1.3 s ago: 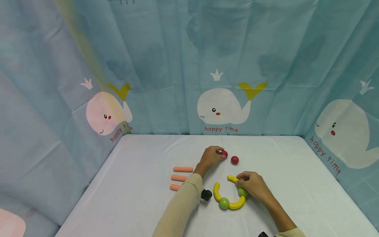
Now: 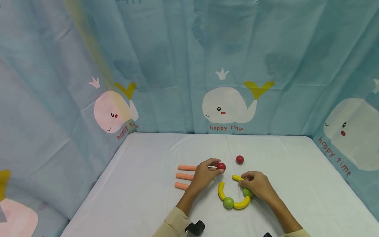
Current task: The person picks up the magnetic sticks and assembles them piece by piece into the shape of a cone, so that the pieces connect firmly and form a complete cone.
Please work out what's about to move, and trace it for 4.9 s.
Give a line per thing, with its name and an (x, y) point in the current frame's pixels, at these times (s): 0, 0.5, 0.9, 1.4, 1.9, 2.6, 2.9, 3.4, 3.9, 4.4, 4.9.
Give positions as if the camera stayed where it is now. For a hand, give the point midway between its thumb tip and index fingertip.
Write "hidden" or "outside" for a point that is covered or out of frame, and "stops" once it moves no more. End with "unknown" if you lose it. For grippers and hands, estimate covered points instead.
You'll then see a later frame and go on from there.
red magnetic ball: (221, 167) (222, 173) (222, 173) (226, 174) stops
left hand: (219, 166) (221, 173) (220, 174) (223, 175) (224, 178) (221, 182) (220, 185) (220, 181) (222, 183) (221, 183) (205, 182)
right hand: (238, 183) (238, 183) (238, 183) (238, 182) (237, 182) (236, 182) (236, 182) (237, 181) (237, 180) (237, 181) (226, 178)

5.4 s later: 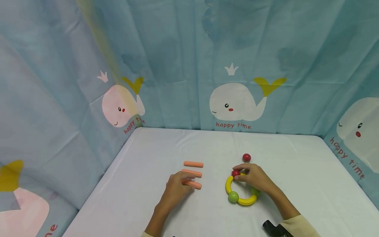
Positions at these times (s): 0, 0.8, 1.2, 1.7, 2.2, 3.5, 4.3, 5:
red magnetic ball: (236, 174) (244, 174) (250, 175) (257, 179) (258, 184) (251, 189) (250, 188) (254, 187)
orange straight magnetic stick: (192, 184) (192, 183) (193, 175) (198, 169) (205, 166) (232, 159) (237, 160) (242, 160)
left hand: (191, 183) (190, 186) (192, 175) (197, 172) (204, 169) (232, 163) (235, 165) (212, 172)
right hand: (231, 176) (239, 175) (245, 177) (253, 180) (253, 184) (247, 191) (247, 191) (250, 189)

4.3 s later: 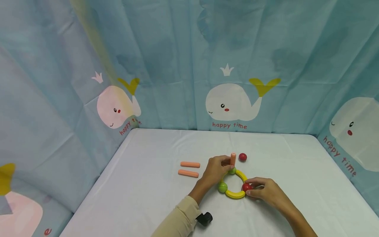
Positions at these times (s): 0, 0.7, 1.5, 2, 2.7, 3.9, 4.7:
red magnetic ball: (246, 188) (250, 186) (253, 186) (253, 187) (246, 190) (234, 192) (234, 193)
orange straight magnetic stick: (188, 173) (188, 173) (188, 175) (189, 174) (196, 166) (215, 164) (217, 165)
left hand: (231, 164) (209, 172) (185, 177) (185, 176) (193, 170) (215, 167) (215, 172)
right hand: (243, 190) (246, 188) (249, 188) (249, 188) (244, 192) (232, 195) (234, 191)

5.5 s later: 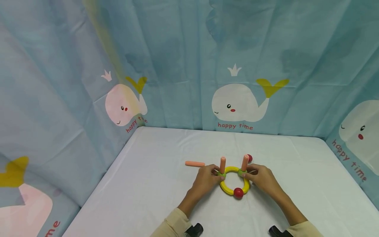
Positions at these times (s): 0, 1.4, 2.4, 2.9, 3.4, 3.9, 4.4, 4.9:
red magnetic ball: (238, 193) (223, 186) (218, 178) stops
orange straight magnetic stick: (245, 163) (249, 180) (238, 184) stops
orange straight magnetic stick: (223, 165) (236, 160) (240, 163) stops
orange straight magnetic stick: (195, 164) (195, 164) (195, 164) (195, 164) (196, 163) (198, 165) (196, 163) (191, 156)
left hand: (220, 176) (229, 169) (233, 170) (216, 162) (193, 163) (191, 167) (189, 165) (186, 162)
right hand: (241, 174) (244, 190) (235, 196) stops

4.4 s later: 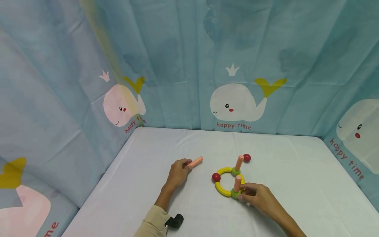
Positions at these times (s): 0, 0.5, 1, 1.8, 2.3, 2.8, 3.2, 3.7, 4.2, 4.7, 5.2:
orange straight magnetic stick: (195, 163) (189, 156) (204, 160) (220, 169) stops
left hand: (188, 165) (185, 162) (203, 166) (218, 173) (217, 174) (217, 174) (217, 174) (217, 174) (217, 174) (218, 172) (218, 168)
right hand: (235, 196) (235, 196) (235, 196) (235, 196) (237, 192) (243, 168) (244, 160) (244, 159) (244, 160) (245, 162) (245, 155)

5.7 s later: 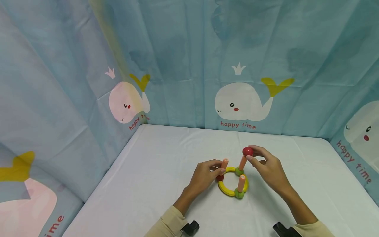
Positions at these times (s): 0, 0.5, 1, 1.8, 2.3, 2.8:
red magnetic ball: (248, 151) (245, 153) (240, 155) (234, 158) stops
right hand: (246, 153) (243, 154) (238, 157) (232, 159) (238, 175) (236, 190)

